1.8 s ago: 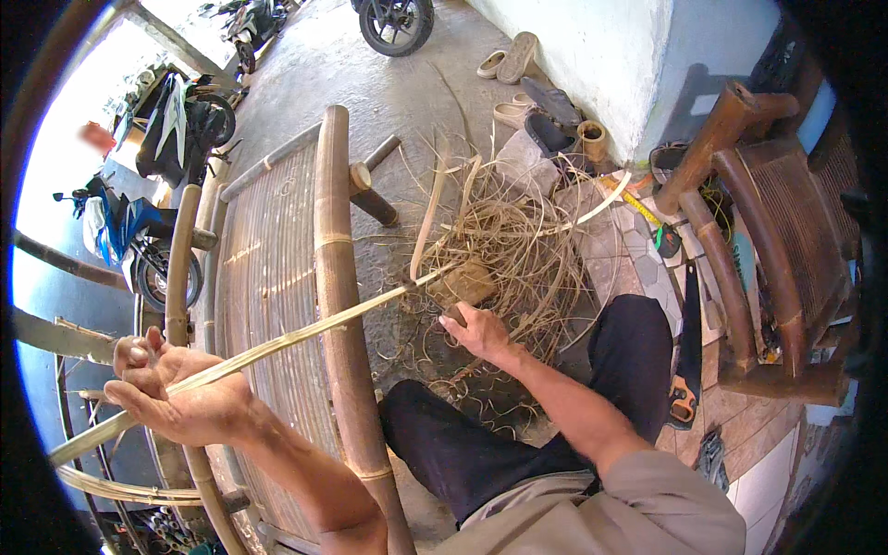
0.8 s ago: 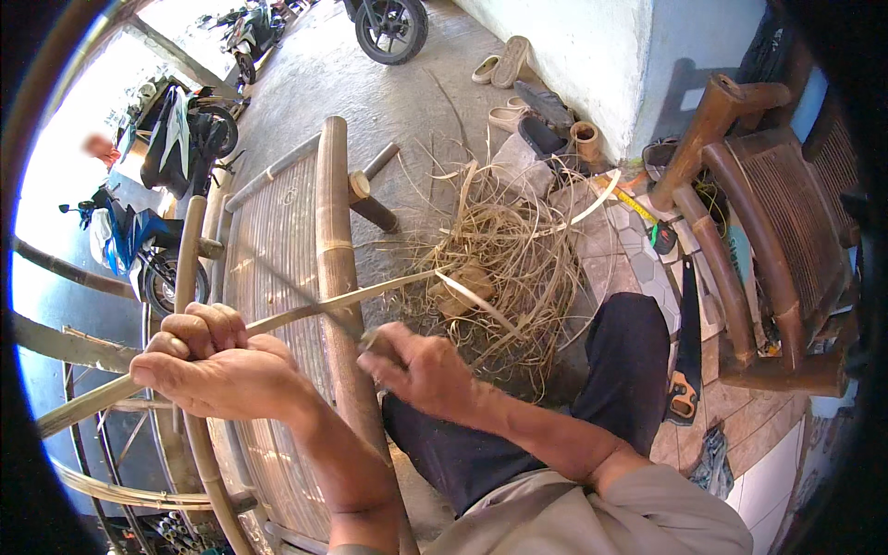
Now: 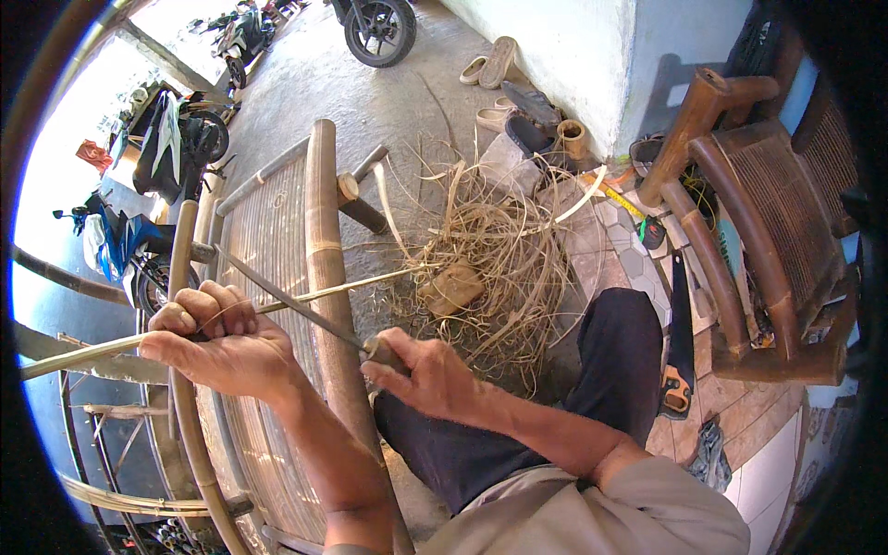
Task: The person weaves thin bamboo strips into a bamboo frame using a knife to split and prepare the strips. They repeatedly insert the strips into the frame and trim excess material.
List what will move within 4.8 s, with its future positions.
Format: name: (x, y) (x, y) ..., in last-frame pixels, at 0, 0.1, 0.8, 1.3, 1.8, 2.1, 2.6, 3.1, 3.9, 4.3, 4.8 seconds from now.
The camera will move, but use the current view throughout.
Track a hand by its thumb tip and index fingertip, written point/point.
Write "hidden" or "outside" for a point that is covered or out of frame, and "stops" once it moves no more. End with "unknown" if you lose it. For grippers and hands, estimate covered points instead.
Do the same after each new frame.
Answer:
long thin bamboo strip: (264, 309) (262, 312) (246, 296) (306, 294) (300, 303) (299, 308) (291, 296) (297, 309) (288, 319) (286, 318) (296, 327)
long knife with wooden handle: (308, 314) (309, 317) (447, 320) (417, 299) (423, 295) (440, 294) (477, 312) (390, 356) (454, 315) (479, 314) (336, 338)
left hand: (138, 355)/(190, 329) (135, 359)/(186, 333) (108, 299)/(160, 289) (212, 277)/(255, 306) (203, 297)/(244, 319) (201, 301)/(243, 320) (196, 284)/(233, 309) (204, 321)/(243, 315) (199, 328)/(240, 327) (199, 335)/(239, 334) (216, 322)/(248, 347)
right hand: (368, 370)/(383, 345) (374, 365)/(387, 342) (460, 341)/(480, 344) (415, 323)/(430, 316) (421, 319)/(441, 317) (443, 312)/(459, 316) (482, 328)/(498, 330) (421, 358)/(431, 346) (470, 333)/(487, 328) (488, 329)/(506, 329) (385, 370)/(401, 357)

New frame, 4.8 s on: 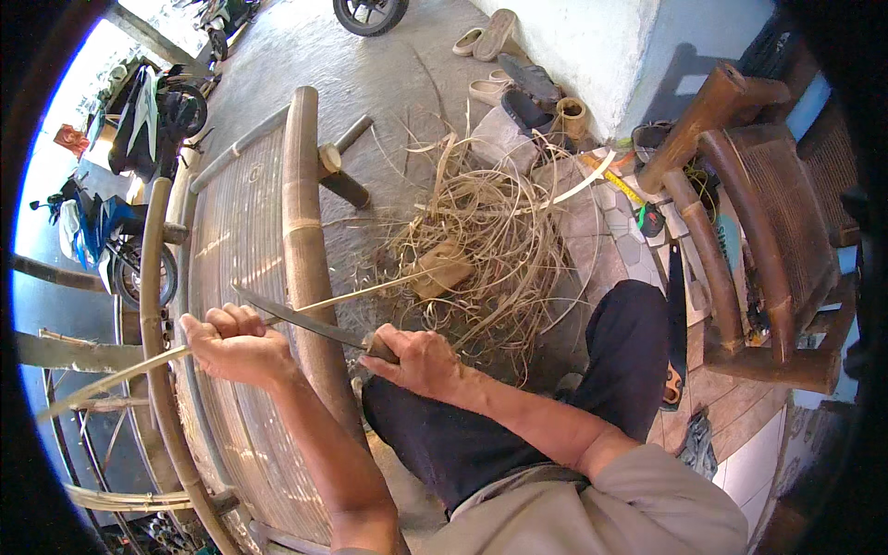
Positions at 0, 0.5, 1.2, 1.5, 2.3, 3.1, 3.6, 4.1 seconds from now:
long thin bamboo strip: (272, 321) (272, 325) (262, 324) (263, 325) (251, 317) (264, 315) (265, 320) (156, 306)
long knife with wooden handle: (316, 327) (378, 339) (451, 290) (472, 299) (472, 296) (421, 301) (461, 296) (440, 285)
left hand: (183, 319)/(219, 347) (184, 324)/(220, 347) (177, 323)/(209, 340) (178, 323)/(211, 338) (169, 343)/(197, 318) (167, 336)/(216, 332) (168, 336)/(215, 321) (58, 355)/(76, 320)
right hand: (372, 363)/(388, 347) (407, 341)/(420, 330) (464, 312)/(482, 312) (482, 317)/(499, 311) (484, 323)/(497, 316) (417, 332)/(433, 329) (475, 318)/(491, 319) (450, 312)/(459, 313)

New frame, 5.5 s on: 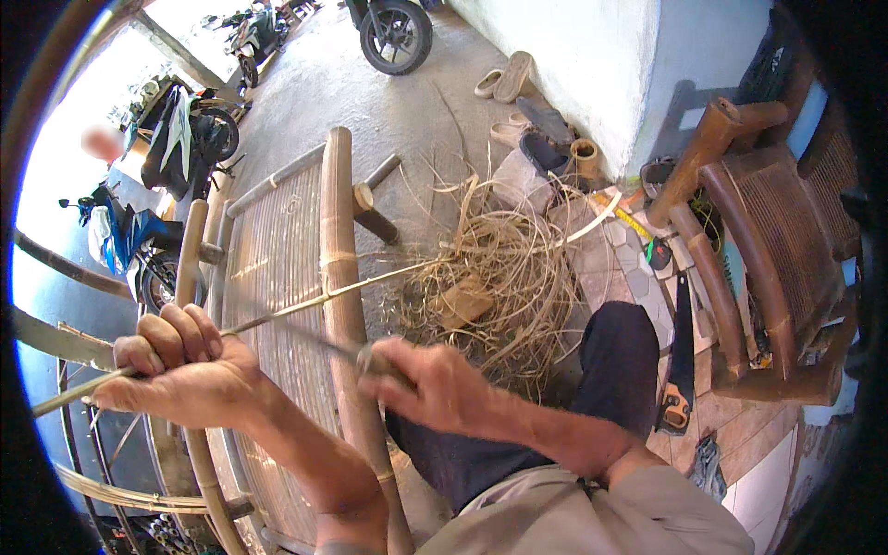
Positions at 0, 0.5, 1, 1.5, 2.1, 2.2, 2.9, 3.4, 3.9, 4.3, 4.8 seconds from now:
long thin bamboo strip: (247, 326) (251, 320) (258, 339) (307, 327) (282, 335) (281, 333) (277, 346) (280, 352) (279, 337) (275, 343) (272, 348)
long knife with wooden handle: (316, 339) (338, 324) (407, 326) (366, 349) (467, 326) (417, 332) (346, 330) (443, 329) (456, 326) (454, 328) (495, 335)
right hand: (379, 363)/(389, 344) (380, 360)/(393, 343) (421, 357)/(436, 350) (427, 372)/(438, 359) (473, 347)/(482, 347) (434, 369)/(440, 357) (384, 381)/(394, 368) (434, 355)/(448, 350) (457, 349)/(474, 347) (465, 350)/(480, 346) (506, 350)/(520, 349)

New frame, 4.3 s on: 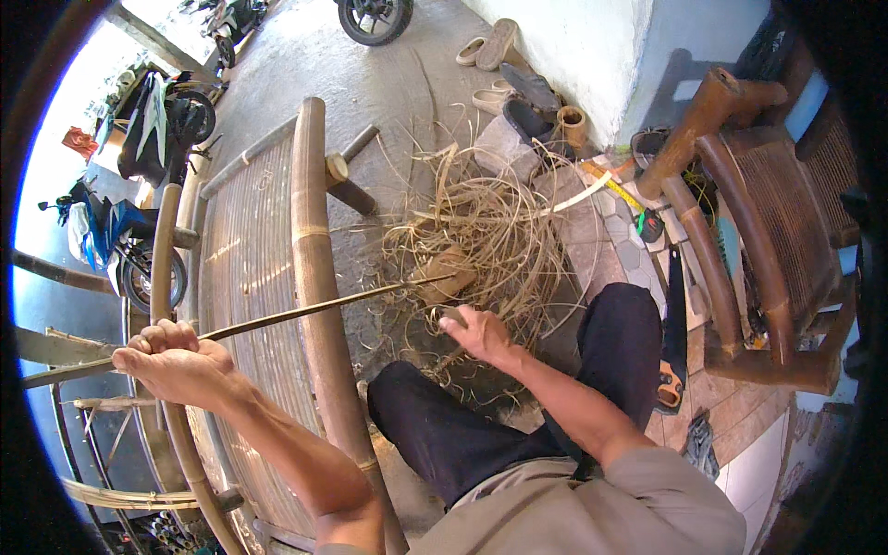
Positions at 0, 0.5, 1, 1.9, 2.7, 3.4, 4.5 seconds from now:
long thin bamboo strip: (239, 329) (238, 334) (191, 382) (248, 385) (260, 362) (109, 473) hidden
long knife with wooden handle: (436, 302) (479, 309) (492, 302) (297, 272) (384, 370) (54, 169) hidden
left hand: (110, 361)/(151, 351) (119, 363)/(162, 350) (161, 478)/(170, 469) (262, 404)/(241, 409) (271, 416)/(271, 416) (181, 551)/(202, 545) unknown
right hand: (447, 326)/(463, 321) (491, 325)/(505, 323) (496, 317)/(510, 321) (335, 302)/(347, 281) (382, 373)/(410, 366) (34, 244)/(62, 265) unknown

